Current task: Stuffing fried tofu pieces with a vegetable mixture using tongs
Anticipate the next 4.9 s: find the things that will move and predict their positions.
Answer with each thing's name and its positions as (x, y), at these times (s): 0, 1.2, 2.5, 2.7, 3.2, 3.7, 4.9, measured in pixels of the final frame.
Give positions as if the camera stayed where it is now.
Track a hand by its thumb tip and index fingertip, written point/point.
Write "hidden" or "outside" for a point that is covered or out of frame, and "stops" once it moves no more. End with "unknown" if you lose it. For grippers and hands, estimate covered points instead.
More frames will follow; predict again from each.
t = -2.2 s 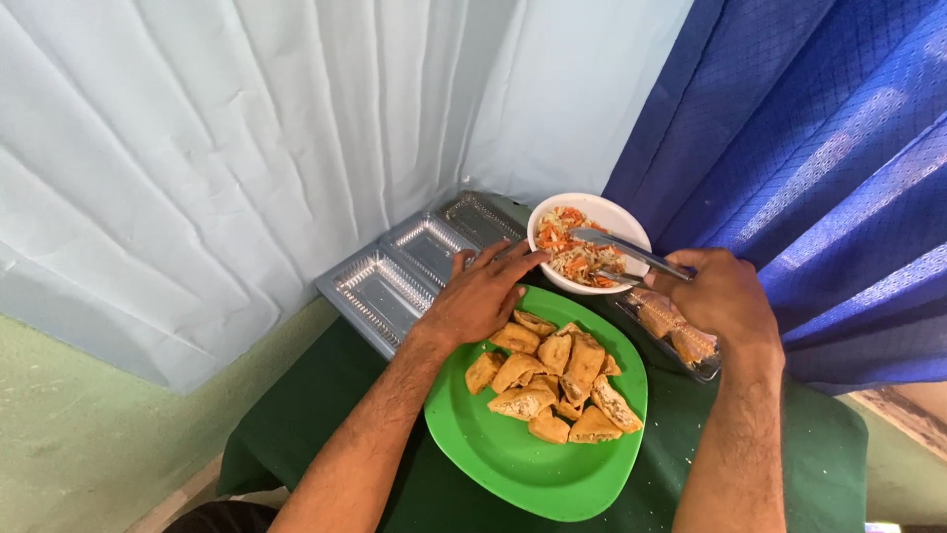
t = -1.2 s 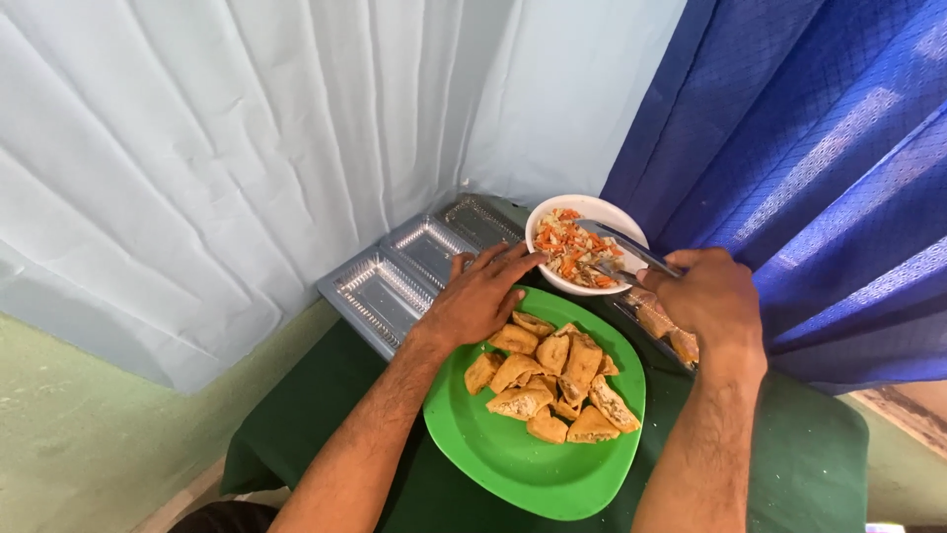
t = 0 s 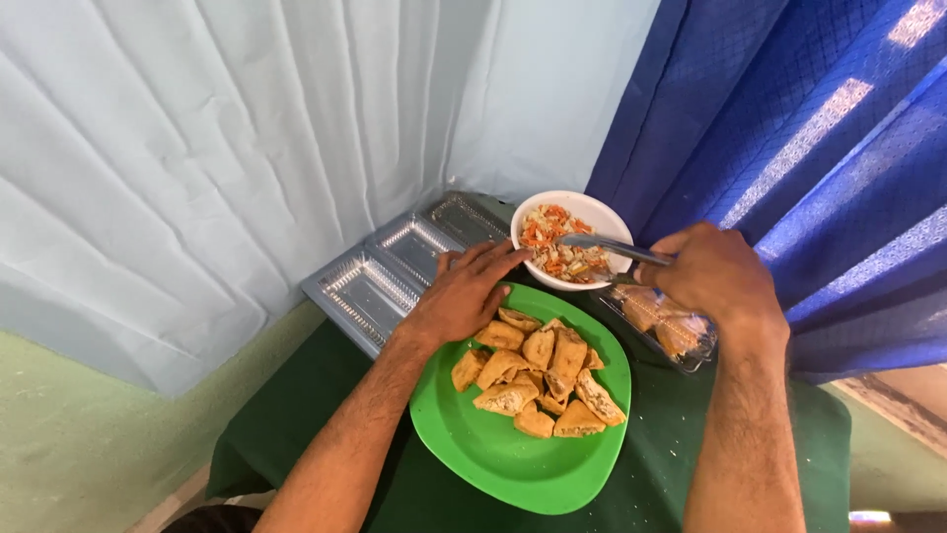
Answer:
metal tongs: (614, 255) (607, 250) (589, 264) (591, 260) (589, 258) (596, 248) (587, 236)
fried tofu piece: (500, 336) (500, 336) (500, 336) (500, 336) (500, 336) (499, 338) (446, 235)
left hand: (505, 290)/(528, 249) (501, 288)/(526, 250) (503, 288)/(527, 248) (502, 286)/(510, 273) (496, 364)/(512, 313) (500, 337)/(507, 320) (433, 227)/(441, 227)
right hand: (643, 278)/(642, 263) (634, 283)/(629, 263) (597, 295)/(609, 284) (604, 270)/(620, 290) (611, 281)/(634, 289) (606, 265)/(630, 279) (603, 259)/(621, 250)

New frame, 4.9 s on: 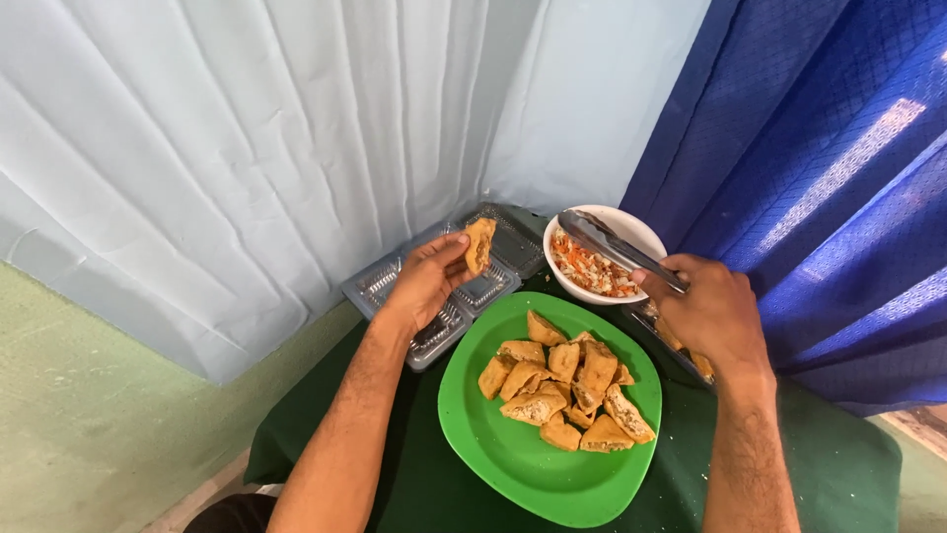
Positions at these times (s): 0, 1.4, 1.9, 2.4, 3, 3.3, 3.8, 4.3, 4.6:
metal tongs: (620, 250) (635, 263) (636, 266) (637, 263) (649, 269) (615, 268) (623, 270) (615, 266) (639, 266)
fried tofu piece: (479, 244) (517, 301) (521, 353) stops
fried tofu piece with a slit: (543, 329) (543, 329) (543, 329) (544, 331) (541, 304) (514, 263) (504, 255) (491, 249) (494, 249)
left hand: (467, 236)/(474, 236) (509, 299)/(511, 292) (522, 355)/(523, 339) (528, 319)/(545, 303) (523, 313)/(526, 305) (499, 278)/(505, 263) (499, 280)/(495, 263) (499, 269)/(482, 248) (499, 272)/(480, 240)
right hand: (636, 273)/(655, 265) (654, 282)/(657, 281) (651, 284)/(656, 282) (654, 281)/(659, 283) (660, 288)/(672, 274) (632, 294)/(643, 280) (647, 292)/(657, 271) (635, 292)/(649, 279) (656, 295)/(665, 281)

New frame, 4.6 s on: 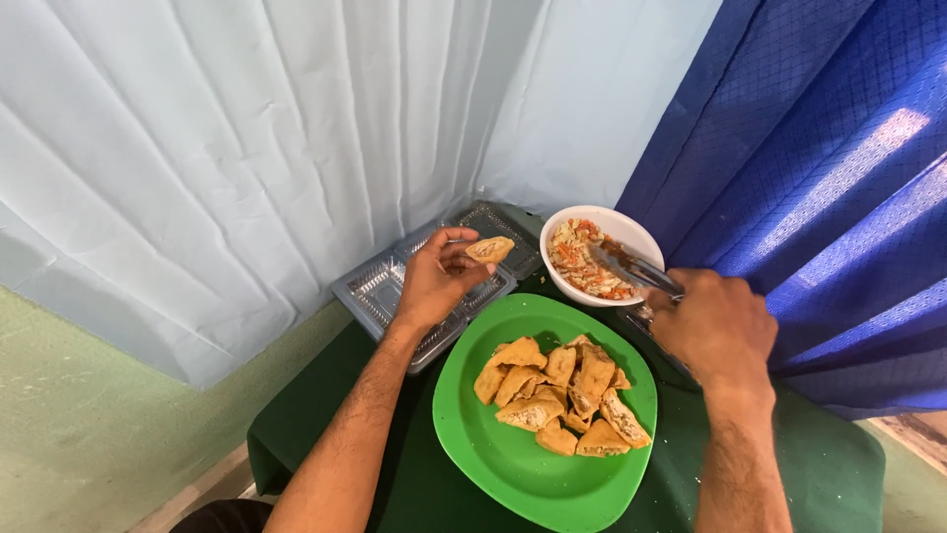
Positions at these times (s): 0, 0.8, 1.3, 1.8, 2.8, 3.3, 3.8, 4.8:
metal tongs: (636, 268) (629, 253) (635, 255) (623, 256) (611, 259) (622, 251) (599, 248) (561, 270)
left hand: (495, 272)/(475, 239) (499, 273)/(485, 240) (486, 265)/(480, 230) (481, 265)/(476, 229) (480, 264)/(474, 229) (476, 263)/(474, 227) (482, 263)/(478, 229) (484, 260)/(479, 215)
right hand: (653, 299)/(662, 284) (644, 276)/(654, 261) (648, 280)/(658, 269) (640, 282)/(651, 262) (631, 285)/(640, 264) (642, 279)/(652, 259) (621, 277)/(623, 257) (588, 294)/(581, 259)

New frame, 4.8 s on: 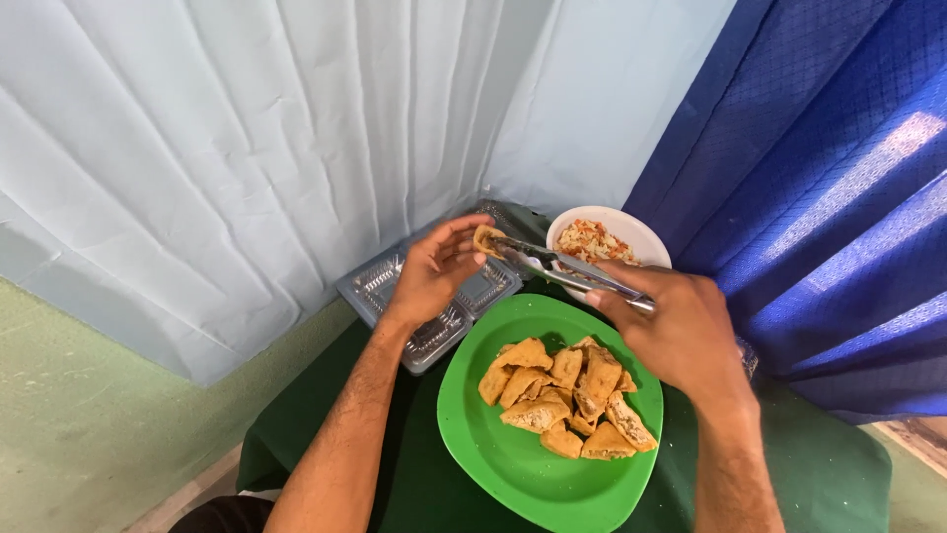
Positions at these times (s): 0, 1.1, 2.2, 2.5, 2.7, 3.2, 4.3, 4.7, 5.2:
metal tongs: (570, 271) (656, 265) (648, 250) (625, 263) (633, 259) (637, 253) (574, 273) (574, 272) (646, 255)
left hand: (491, 259)/(487, 214) (474, 246)/(467, 213) (479, 249)/(471, 214) (480, 252)/(471, 214) (480, 253)/(472, 214) (481, 258)/(475, 215) (486, 261)/(484, 221) (490, 262)/(488, 220) (474, 242)/(464, 215)
right hand: (597, 295)/(590, 259) (676, 289)/(680, 275) (673, 275)/(676, 258) (642, 287)/(651, 267) (652, 280)/(659, 261) (657, 279)/(662, 259) (599, 295)/(596, 268) (599, 294)/(596, 262) (668, 283)/(684, 258)

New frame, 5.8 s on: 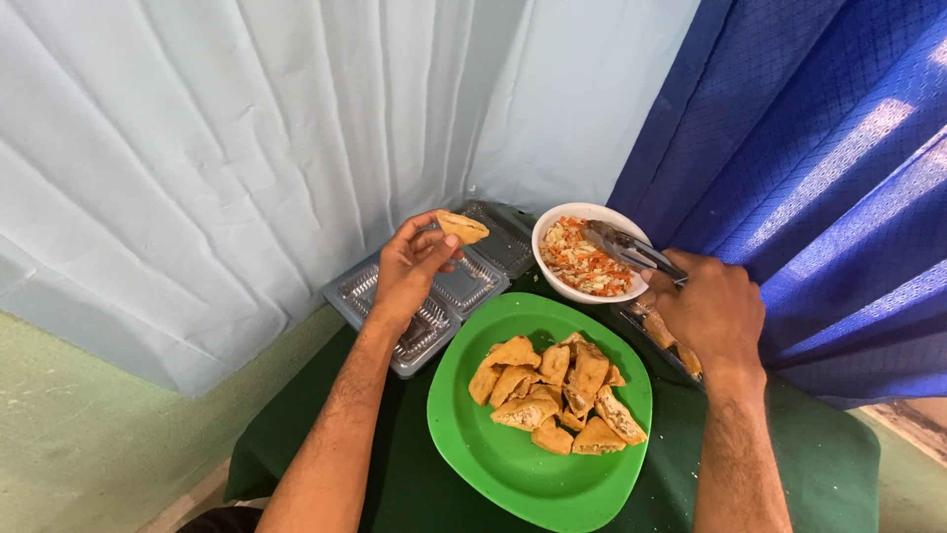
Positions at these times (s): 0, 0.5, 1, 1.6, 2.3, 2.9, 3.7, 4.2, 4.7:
metal tongs: (635, 252) (637, 249) (635, 248) (622, 249) (562, 274) (589, 264) (648, 264) (631, 266) (619, 257)
fried tofu piece with a slit: (462, 227) (463, 230) (467, 233) (474, 239) (475, 243) (475, 240) (445, 221) stops
left hand: (455, 238)/(443, 213) (460, 245)/(448, 214) (461, 248)/(449, 216) (465, 260)/(461, 225) (466, 256)/(471, 224) (464, 254)/(466, 220) (431, 225)/(432, 207) stops
right hand: (654, 276)/(664, 255) (661, 278)/(667, 257) (658, 272)/(663, 255) (644, 269)/(655, 251) (583, 294)/(587, 263) (608, 287)/(611, 250) (670, 285)/(680, 264) (648, 286)/(650, 275) (642, 274)/(647, 267)

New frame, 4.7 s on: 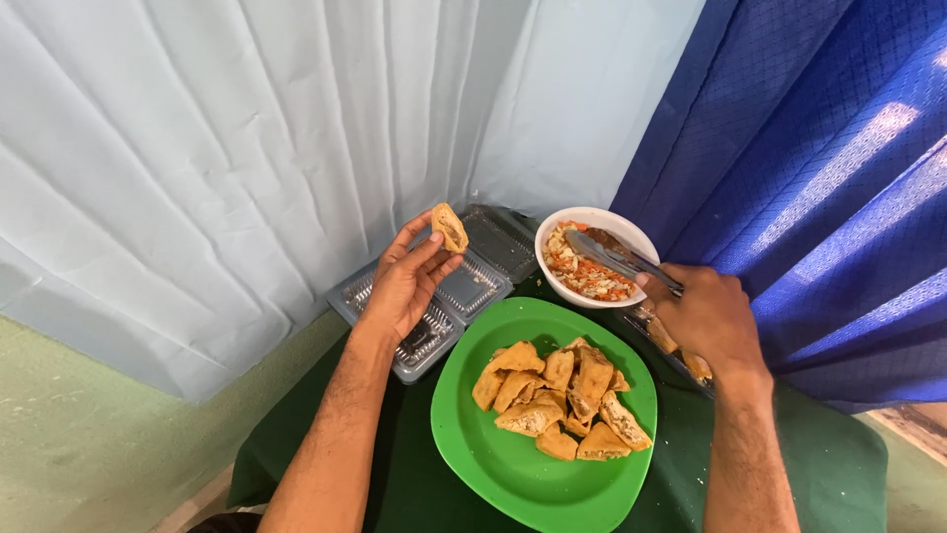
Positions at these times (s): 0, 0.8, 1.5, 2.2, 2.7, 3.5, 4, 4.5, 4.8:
metal tongs: (623, 261) (625, 268) (602, 271) (634, 251) (641, 264) (649, 267) (651, 259) (634, 257) (638, 252)
right hand: (646, 278)/(651, 271) (644, 293)/(656, 271) (618, 305)/(634, 273) (656, 278)/(671, 272) (652, 282)/(662, 294) (667, 289)/(671, 279) (666, 285)/(675, 267) (651, 280)/(660, 257) (662, 277)/(667, 257)

